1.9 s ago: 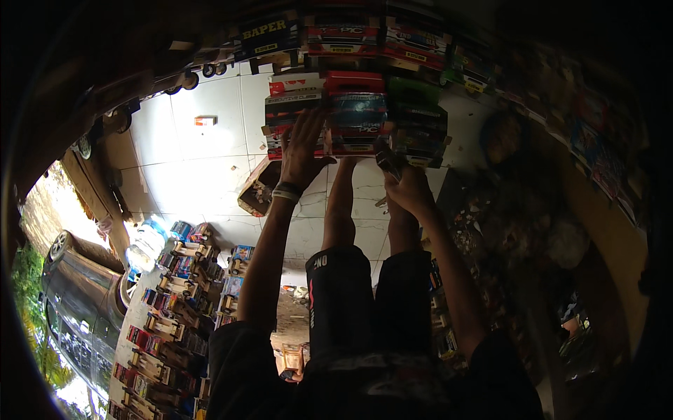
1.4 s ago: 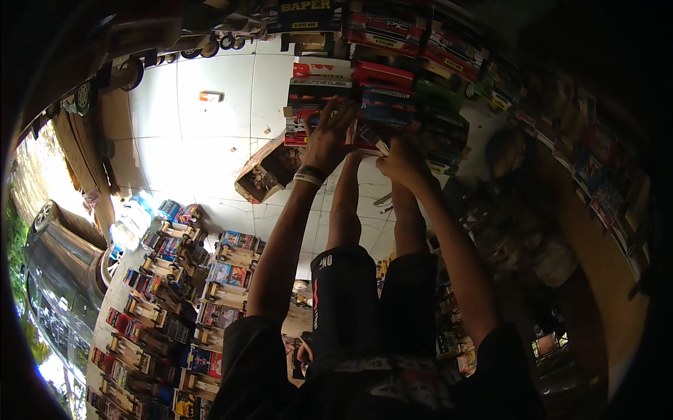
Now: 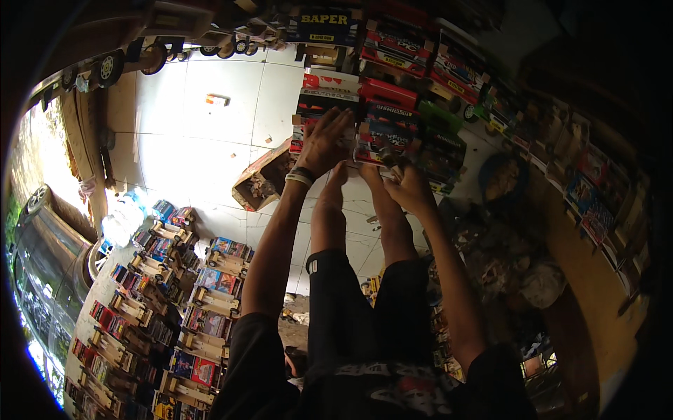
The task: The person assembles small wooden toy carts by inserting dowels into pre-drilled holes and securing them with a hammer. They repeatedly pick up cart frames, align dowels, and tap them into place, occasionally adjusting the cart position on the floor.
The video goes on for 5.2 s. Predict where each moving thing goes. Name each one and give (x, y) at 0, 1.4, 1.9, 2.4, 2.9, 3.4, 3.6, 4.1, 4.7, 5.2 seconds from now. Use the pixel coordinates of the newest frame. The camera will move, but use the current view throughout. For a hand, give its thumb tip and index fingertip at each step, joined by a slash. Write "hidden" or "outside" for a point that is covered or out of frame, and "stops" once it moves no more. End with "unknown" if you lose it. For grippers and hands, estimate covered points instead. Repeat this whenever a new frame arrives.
metal staple gun: (391, 164) (367, 152) (357, 155) (324, 139) (325, 138) (364, 83) (359, 45) (327, 26) (326, 27) (391, 20)
left hand: (347, 153)/(351, 112) (357, 151)/(362, 118) (299, 123)/(296, 110) (304, 117)/(304, 115) (303, 116)/(303, 114) (286, 73)/(288, 69) (293, 25)/(290, 21) (301, 18)/(302, 15) (306, 14)/(297, 13) (304, 26)/(302, 19)
right hand: (385, 177)/(390, 165) (364, 160)/(377, 156) (352, 176)/(361, 169) (330, 159)/(340, 154) (326, 151)/(342, 147) (353, 109)/(365, 109) (354, 66)/(363, 53) (335, 46)/(347, 36) (324, 40)/(342, 30) (374, 38)/(385, 40)

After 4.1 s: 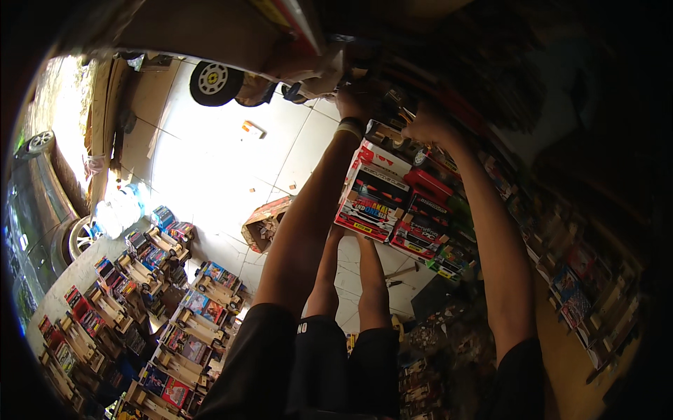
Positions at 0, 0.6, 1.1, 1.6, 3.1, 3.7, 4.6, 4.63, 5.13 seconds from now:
metal staple gun: (402, 108) (398, 108) (460, 124) (441, 133) (417, 132) (452, 158) (413, 130) stops
left hand: (377, 89)/(378, 85) (382, 86)/(372, 80) (384, 102)/(384, 94) (424, 133)/(431, 106) (410, 138)/(422, 109) (407, 136)/(415, 111) (408, 141)/(419, 111) stops
right hand: (404, 133)/(415, 124) (394, 121)/(410, 114) (442, 139)/(447, 140) (450, 155)/(451, 145) (429, 150)/(432, 135) (451, 178)/(463, 155) (406, 143)/(412, 116) (406, 141)/(412, 116) (405, 147)/(421, 132)

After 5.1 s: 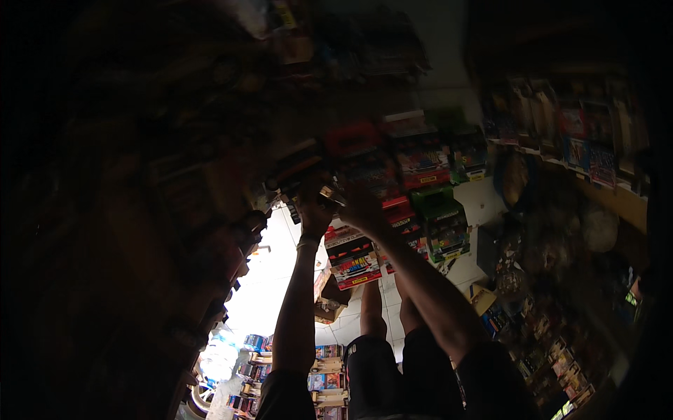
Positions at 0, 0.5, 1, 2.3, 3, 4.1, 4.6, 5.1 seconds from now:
metal staple gun: (332, 195) (370, 191) (366, 189) (400, 185) (365, 182) (426, 180) (408, 178) (410, 177)
left hand: (340, 201)/(325, 177) (340, 198)/(323, 174) (344, 198)/(322, 173) (340, 185)/(334, 165) (344, 174)/(342, 166) (391, 189)/(379, 158) (394, 184)/(387, 162) (398, 188)/(391, 160)
right hand: (337, 211)/(341, 186) (383, 208)/(388, 193) (378, 205)/(382, 189) (405, 203)/(400, 188) (369, 197)/(381, 188) (428, 196)/(423, 182) (411, 191)/(411, 175) (410, 192)/(410, 180)

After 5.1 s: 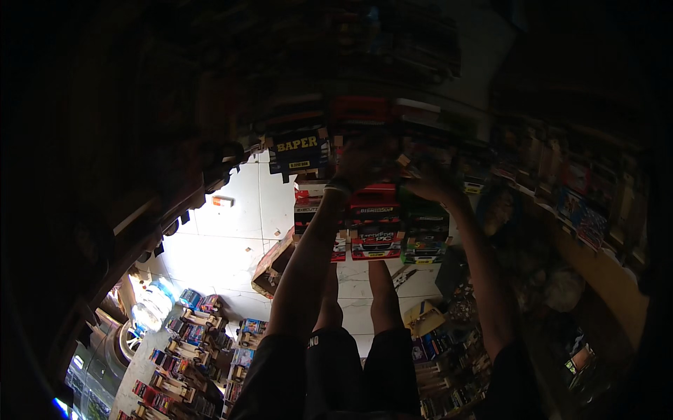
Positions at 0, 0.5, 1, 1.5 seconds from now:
metal staple gun: (408, 166) (404, 163) (442, 165) (425, 159)
left hand: (392, 172)/(395, 142) (390, 163)/(395, 134) (395, 173)/(394, 135) (404, 170)/(404, 131)
right hand: (404, 180)/(406, 169) (401, 170)/(414, 164) (431, 182)/(433, 168) (426, 181)/(435, 156)

